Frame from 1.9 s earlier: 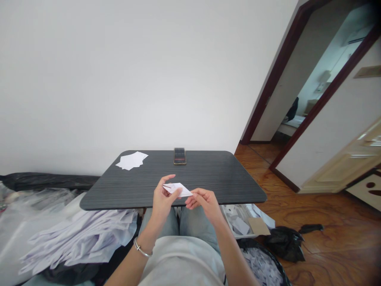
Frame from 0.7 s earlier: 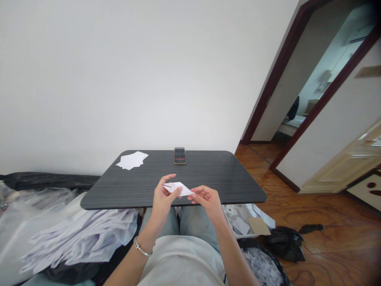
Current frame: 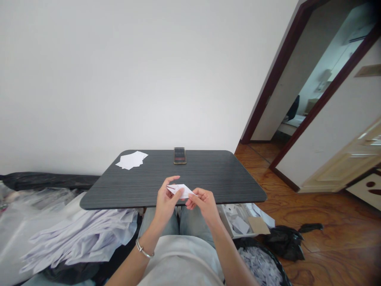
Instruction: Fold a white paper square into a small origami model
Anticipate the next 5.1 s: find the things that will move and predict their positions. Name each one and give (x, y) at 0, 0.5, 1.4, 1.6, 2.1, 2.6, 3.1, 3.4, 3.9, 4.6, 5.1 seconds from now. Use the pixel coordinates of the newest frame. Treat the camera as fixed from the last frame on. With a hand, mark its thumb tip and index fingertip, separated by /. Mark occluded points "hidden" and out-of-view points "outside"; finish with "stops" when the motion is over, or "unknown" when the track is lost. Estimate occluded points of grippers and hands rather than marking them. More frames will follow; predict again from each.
left hand: (184, 189)/(179, 178) (186, 190)/(181, 179) (186, 195)/(181, 175) (185, 196)/(178, 175) (185, 194)/(177, 174) (185, 195)/(177, 175) (183, 194)/(176, 175) (183, 193)/(178, 175) (183, 193)/(183, 189) (184, 196)/(184, 193) (186, 197)/(185, 192)
right hand: (189, 194)/(189, 201) (187, 195)/(188, 200) (189, 193)/(190, 200) (189, 193)/(190, 199) (188, 194)/(190, 200) (187, 196)/(188, 202) (190, 195)/(187, 200) (189, 194)/(188, 200) (189, 193)/(188, 194) stops

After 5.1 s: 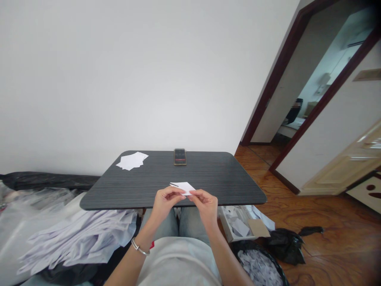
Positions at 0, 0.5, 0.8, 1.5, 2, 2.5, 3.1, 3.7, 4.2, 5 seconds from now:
left hand: (185, 198)/(185, 193) (183, 194)/(183, 195) (182, 193)/(182, 195) (181, 192)/(180, 194) (181, 193)/(181, 193) (180, 194)/(180, 197) (180, 193)/(180, 195) (180, 190)/(180, 195) (180, 192)/(181, 195) (183, 194)/(181, 196)

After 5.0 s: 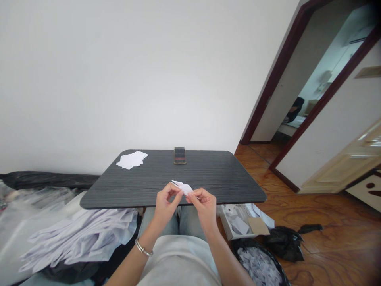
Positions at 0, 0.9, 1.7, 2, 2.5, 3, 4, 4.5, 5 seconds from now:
left hand: (183, 192)/(181, 195) (183, 191)/(179, 192) (182, 191)/(176, 191) (181, 189)/(175, 190) (182, 190)/(175, 190) (182, 189)/(174, 190) stops

